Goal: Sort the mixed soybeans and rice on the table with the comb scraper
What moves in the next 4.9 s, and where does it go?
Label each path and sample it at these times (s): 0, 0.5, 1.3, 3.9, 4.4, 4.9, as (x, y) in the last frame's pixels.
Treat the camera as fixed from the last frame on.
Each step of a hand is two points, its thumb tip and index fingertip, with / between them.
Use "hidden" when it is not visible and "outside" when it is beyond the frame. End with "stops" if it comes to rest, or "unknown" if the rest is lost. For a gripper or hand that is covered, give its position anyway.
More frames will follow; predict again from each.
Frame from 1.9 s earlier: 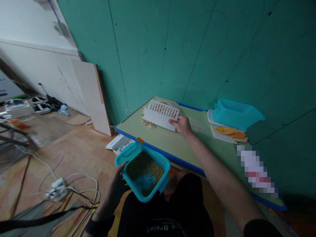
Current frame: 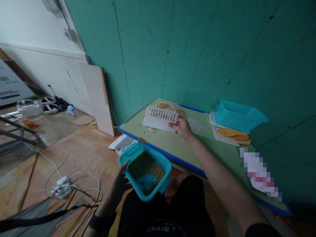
white slotted comb scraper: (160, 120) (159, 121) (156, 123) (189, 152) (186, 138) (177, 137)
right hand: (166, 125)/(168, 121) (165, 126)/(167, 122) (163, 129)/(165, 125) (198, 165)/(197, 165) (193, 146)/(193, 147) (185, 146)/(185, 147)

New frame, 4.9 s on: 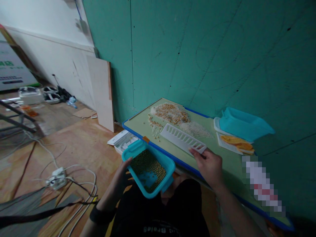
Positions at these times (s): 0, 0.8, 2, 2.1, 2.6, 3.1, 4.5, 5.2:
white slotted comb scraper: (183, 140) (167, 141) (154, 118) (154, 118) (156, 118) (155, 119) (155, 121) (153, 123)
teal plastic container with beans: (149, 169) (145, 167) (146, 170) (146, 170) (147, 170) (146, 170) (142, 167) (142, 167)
left hand: (132, 160)/(135, 157) (127, 159)/(132, 157) (129, 159)/(132, 159) (129, 159)/(132, 159) (129, 159)/(133, 159) (128, 160)/(132, 159) (125, 158)/(129, 158) (125, 158)/(128, 157)
right hand: (191, 149)/(190, 150) (176, 148)/(176, 149) (161, 124)/(161, 120) (160, 125)/(160, 120) (162, 123)/(163, 120) (161, 125)/(162, 121) (160, 127)/(162, 124) (159, 128)/(161, 126)

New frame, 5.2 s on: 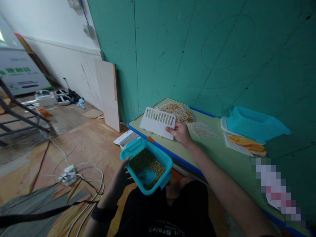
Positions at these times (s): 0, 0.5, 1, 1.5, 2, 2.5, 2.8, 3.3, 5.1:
white slotted comb scraper: (158, 123) (158, 124) (158, 128) (154, 132) (174, 113) (148, 133) (144, 134) (150, 136) (197, 133)
teal plastic container with beans: (147, 167) (147, 165) (143, 158) (145, 159) (146, 163) (151, 171) (150, 173) (149, 174) (152, 172)
left hand: (130, 157)/(133, 156) (129, 157)/(131, 155) (127, 151)/(132, 154) (128, 151)/(133, 152) (130, 156)/(136, 159) (136, 162)/(137, 160) (135, 163)/(135, 160) (136, 161)/(138, 161) (137, 162)/(138, 161)
right hand: (164, 129)/(165, 126) (164, 130)/(165, 129) (164, 135)/(165, 134) (162, 141)/(161, 143) (180, 122)/(181, 121) (164, 147)/(159, 144) (155, 148)/(145, 138) (158, 150)/(151, 139) (205, 144)/(203, 137)

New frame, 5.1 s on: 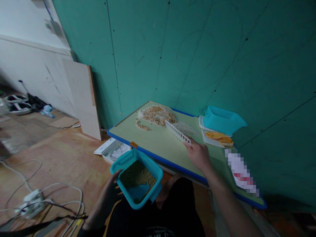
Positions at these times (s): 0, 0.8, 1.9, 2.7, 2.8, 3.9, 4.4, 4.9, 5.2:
white slotted comb scraper: (178, 133) (156, 123) (158, 125) (156, 128) (156, 128) (155, 129) (155, 128) (155, 129) (154, 130)
left hand: (121, 172)/(122, 170) (115, 168)/(120, 171) (115, 169)/(120, 171) unknown
right hand: (186, 142)/(184, 137) (162, 131)/(163, 131) (164, 132)/(164, 131) (162, 134)/(162, 134) stops

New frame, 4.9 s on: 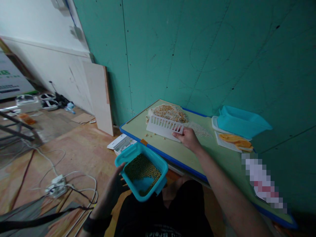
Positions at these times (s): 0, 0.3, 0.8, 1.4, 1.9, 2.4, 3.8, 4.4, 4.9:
white slotted comb scraper: (165, 128) (164, 129) (163, 130) (169, 133) (176, 143) (172, 147) (171, 122) (169, 123) (165, 123)
right hand: (172, 134)/(171, 132) (171, 135)/(170, 134) (171, 136)/(170, 135) (176, 139)/(176, 138) (184, 150)/(181, 149) (181, 153)/(177, 152) (176, 126)/(178, 126) (174, 128)/(176, 127) (169, 128)/(171, 127)

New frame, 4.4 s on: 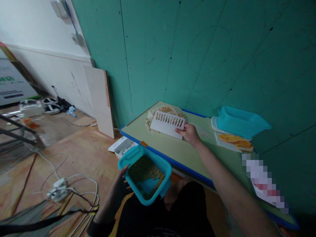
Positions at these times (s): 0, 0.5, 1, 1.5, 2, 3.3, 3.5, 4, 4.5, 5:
white slotted comb scraper: (168, 124) (164, 125) (163, 125) (161, 126) (159, 129) (159, 146) (161, 137) (159, 142) (159, 120) (158, 122)
teal plastic container with beans: (146, 175) (145, 175) (143, 174) (143, 174) (143, 174) (146, 173) (144, 172) (138, 169) (137, 172) (136, 172)
left hand: (129, 166)/(133, 166) (128, 166)/(131, 165) (126, 166)/(130, 165) (126, 166)/(130, 166) (126, 166)/(127, 164) (128, 166)/(131, 163) (125, 165)/(130, 162) (121, 162)/(126, 162) (120, 163)/(125, 164) unknown
right hand: (173, 129)/(175, 128) (168, 130)/(171, 129) (167, 130)/(170, 129) (167, 132)/(168, 129) (166, 135)/(166, 131) (169, 154)/(167, 153) (168, 146)/(166, 145) (167, 148)/(166, 147) (164, 124)/(165, 123) (162, 126)/(164, 124)

